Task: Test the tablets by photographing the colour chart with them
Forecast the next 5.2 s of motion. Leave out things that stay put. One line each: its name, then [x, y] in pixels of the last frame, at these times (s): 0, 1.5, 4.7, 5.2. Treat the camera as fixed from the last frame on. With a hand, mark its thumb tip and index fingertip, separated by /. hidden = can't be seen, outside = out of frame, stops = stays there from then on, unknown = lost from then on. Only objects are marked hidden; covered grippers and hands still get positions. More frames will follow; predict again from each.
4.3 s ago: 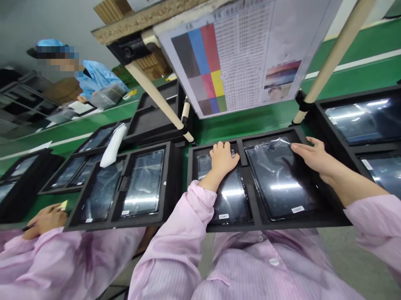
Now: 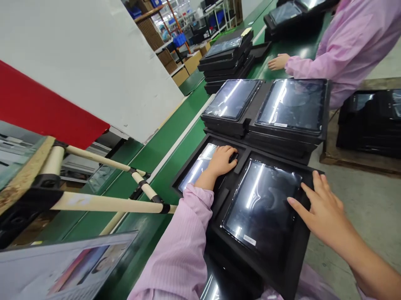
left hand: [218, 163]/[222, 156] outside/[156, 298] unknown
right hand: [275, 196]/[283, 189] [205, 295]/[203, 260] unknown

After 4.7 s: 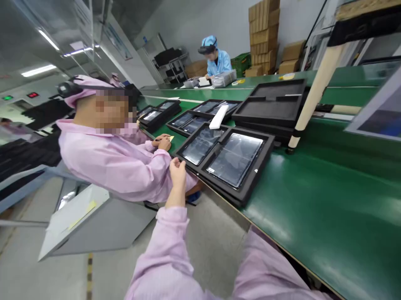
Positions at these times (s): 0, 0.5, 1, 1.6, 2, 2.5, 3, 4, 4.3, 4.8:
black foam tablet tray: [217, 155] [227, 160] [369, 270] [384, 269] stops
black tablet: [199, 146] [203, 157] [298, 229] [325, 238] [325, 238] [325, 238] [325, 238] [325, 238] [325, 238] [324, 235]
black tablet: [235, 159] [254, 158] outside outside stops
left hand: [166, 159]/[164, 157] [161, 167]/[163, 170] [234, 218]/[233, 209] [326, 203]/[324, 195] [328, 205]/[327, 198] [253, 219]/[253, 200] [261, 246]/[272, 247] [266, 211]/[256, 196] [281, 209]/[272, 199] [279, 212]/[277, 209]

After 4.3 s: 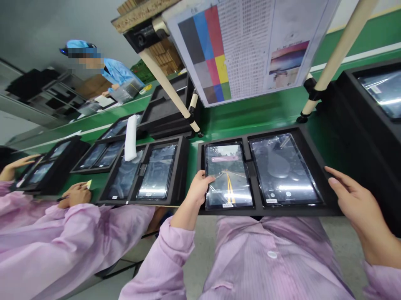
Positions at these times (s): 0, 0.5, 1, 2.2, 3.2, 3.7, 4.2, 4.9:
black tablet: [227, 176] [227, 175] [236, 147] [267, 126] [259, 182] [224, 173] [219, 173] [219, 173]
black tablet: [284, 170] [284, 170] [284, 170] [284, 170] [284, 170] [284, 170] [288, 169] [260, 129]
left hand: [201, 176]/[196, 172] [194, 180]/[199, 178] [184, 180]/[186, 164] [246, 189]/[180, 165] [197, 185]/[197, 171] [190, 173]/[192, 167] [206, 184]/[206, 173] [233, 188]/[179, 157]
right hand: [312, 180]/[307, 171] [314, 181]/[307, 174] [266, 183]/[256, 150] [296, 153]/[257, 158] [275, 162]/[269, 115] [281, 176]/[289, 183] [284, 171]/[288, 152] [300, 148]/[254, 159]

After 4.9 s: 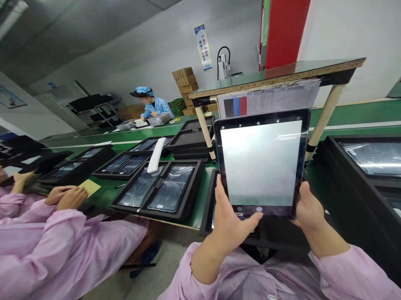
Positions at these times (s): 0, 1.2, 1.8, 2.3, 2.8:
black tablet: [261, 165] [261, 165] [290, 194] [278, 201] [274, 202]
left hand: [240, 213]/[200, 178] [245, 212]/[198, 180] [207, 195]/[211, 184] [243, 200]/[246, 190] [263, 205]/[247, 191]
right hand: [286, 180]/[258, 187] [284, 181]/[253, 182] [288, 192]/[275, 155] unknown

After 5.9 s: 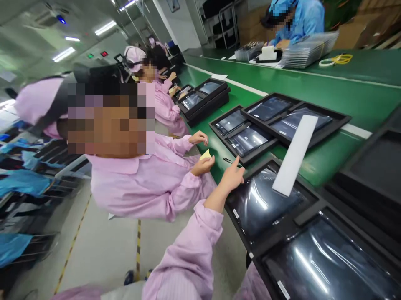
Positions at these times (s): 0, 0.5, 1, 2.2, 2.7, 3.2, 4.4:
black foam tray with two tablets: [241, 133] [241, 133] [241, 133] [237, 137] [232, 137] [277, 198] [284, 228]
white foam strip: [296, 155] [296, 155] [296, 155] [322, 177] [337, 196] [370, 237] [348, 287]
left hand: [231, 169]/[228, 161] [226, 174]/[227, 175] [227, 192]/[230, 197] [210, 142]/[211, 145] [196, 141]/[199, 143] [245, 235]/[245, 229] [228, 270]/[232, 273]

